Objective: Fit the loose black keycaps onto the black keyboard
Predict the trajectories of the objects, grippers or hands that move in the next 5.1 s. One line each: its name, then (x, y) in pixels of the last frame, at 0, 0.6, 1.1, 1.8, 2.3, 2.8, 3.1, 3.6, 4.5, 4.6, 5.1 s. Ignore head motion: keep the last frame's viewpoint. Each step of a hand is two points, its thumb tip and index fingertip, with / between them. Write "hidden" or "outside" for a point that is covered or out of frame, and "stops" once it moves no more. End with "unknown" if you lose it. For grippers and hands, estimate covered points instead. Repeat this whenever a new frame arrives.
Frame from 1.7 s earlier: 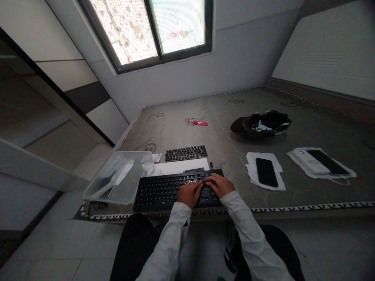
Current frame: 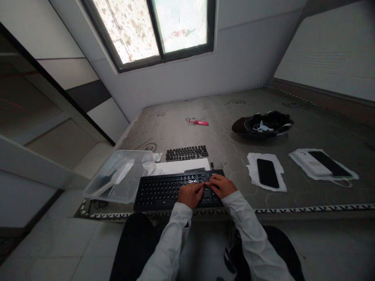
black keycap: hidden hidden hidden hidden hidden hidden hidden hidden (227, 166) (226, 169) (207, 182)
right hand: (207, 184)/(207, 186) (208, 184)/(205, 182) (207, 184)/(206, 182) (207, 182)/(207, 184) (208, 182)/(208, 184) (212, 176)/(212, 178) (234, 171)/(235, 172) (227, 172)/(227, 171) (226, 168)/(227, 165) (227, 171)/(227, 169) (208, 184)/(206, 181)

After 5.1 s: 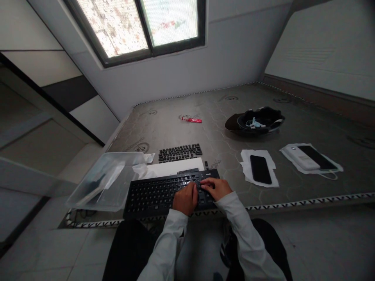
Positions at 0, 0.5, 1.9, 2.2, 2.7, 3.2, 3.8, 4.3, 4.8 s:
right hand: (202, 186)/(200, 183) (203, 186)/(201, 185) (203, 190)/(202, 187) (203, 191)/(201, 187) (203, 192)/(202, 188) (203, 191)/(202, 188) (203, 191)/(202, 188) (203, 191)/(201, 188) (203, 191)/(203, 191)

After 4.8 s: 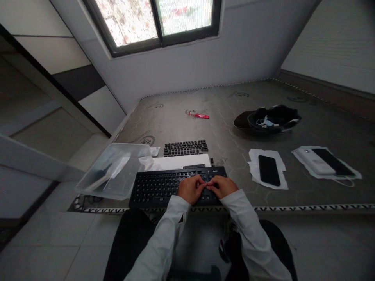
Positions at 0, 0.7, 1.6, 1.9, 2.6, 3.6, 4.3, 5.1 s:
black keycap: hidden hidden hidden hidden hidden (228, 172) (210, 189) (209, 195)
left hand: (205, 185)/(203, 186) (202, 183)/(201, 185) (200, 180)/(199, 183) (200, 180)/(199, 183) (200, 180)/(199, 182) (198, 177)/(195, 180) (200, 183)/(198, 185) (200, 184)/(199, 185)
right hand: (209, 187)/(209, 187) (211, 183)/(209, 183) (207, 178)/(207, 180) (207, 174)/(205, 174) (229, 173)/(227, 172) (229, 174)/(228, 172) (211, 190)/(210, 190) (210, 196)/(209, 196)

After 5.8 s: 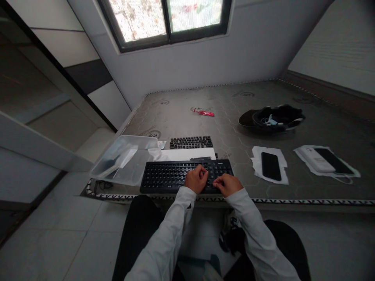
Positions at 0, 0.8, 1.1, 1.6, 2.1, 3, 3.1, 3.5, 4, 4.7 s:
black keyboard: (187, 176) (187, 176) (187, 176) (187, 176) (187, 176) (187, 176) (187, 176) (189, 175) (188, 176) (177, 180)
left hand: (207, 173)/(206, 173) (215, 186)/(210, 184) (215, 187)/(210, 184) (213, 186)/(210, 183) (217, 189)/(211, 181) (217, 185)/(212, 178) (213, 181)/(209, 176) (157, 172)/(148, 169) (149, 176)/(142, 173) (143, 182)/(136, 178)
right hand: (215, 184)/(214, 184) (215, 184)/(216, 185) (214, 184)/(216, 185) (215, 185)/(216, 184) (245, 167)/(247, 168) (227, 171)/(227, 168) (228, 170)/(228, 168) (233, 167)/(231, 175) (235, 175)/(234, 178) (231, 167)/(232, 171)

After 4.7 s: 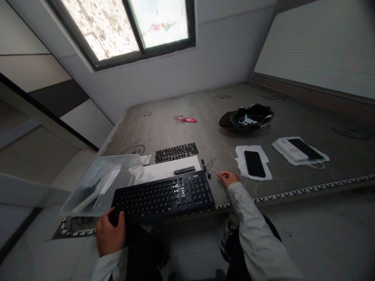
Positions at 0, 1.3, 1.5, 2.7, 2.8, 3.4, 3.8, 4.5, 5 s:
black keycap: hidden (193, 186) (182, 198) (184, 199) (184, 199) (183, 200) (182, 202) hidden hidden
left hand: (122, 211)/(115, 207) (164, 207)/(167, 202) (170, 211)/(173, 206) (178, 209)/(179, 202) (178, 209)/(179, 202) (179, 211)/(182, 202) (179, 212)/(182, 203) stops
right hand: (216, 173)/(219, 177) (194, 187)/(192, 185) (182, 199)/(182, 199) (185, 198)/(185, 200) (185, 198)/(185, 199) (184, 199)/(185, 200) stops

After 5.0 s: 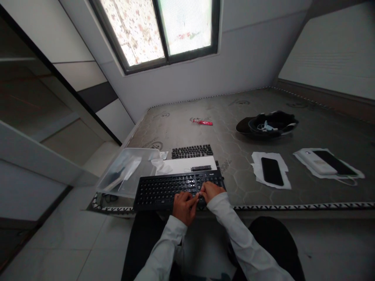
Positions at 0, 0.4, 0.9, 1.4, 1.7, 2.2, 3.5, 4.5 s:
black keycap: hidden hidden hidden (225, 176) (225, 172) (212, 180) (200, 195) (201, 195)
left hand: (196, 201)/(200, 196) (196, 200)/(199, 194) (202, 206)/(197, 189) stops
right hand: (202, 192)/(203, 193) (208, 180)/(211, 183) (226, 178)/(226, 175) (227, 178)/(227, 177) (227, 175)/(226, 172) (212, 182)/(212, 179) (201, 194)/(203, 196) (202, 194)/(204, 195)

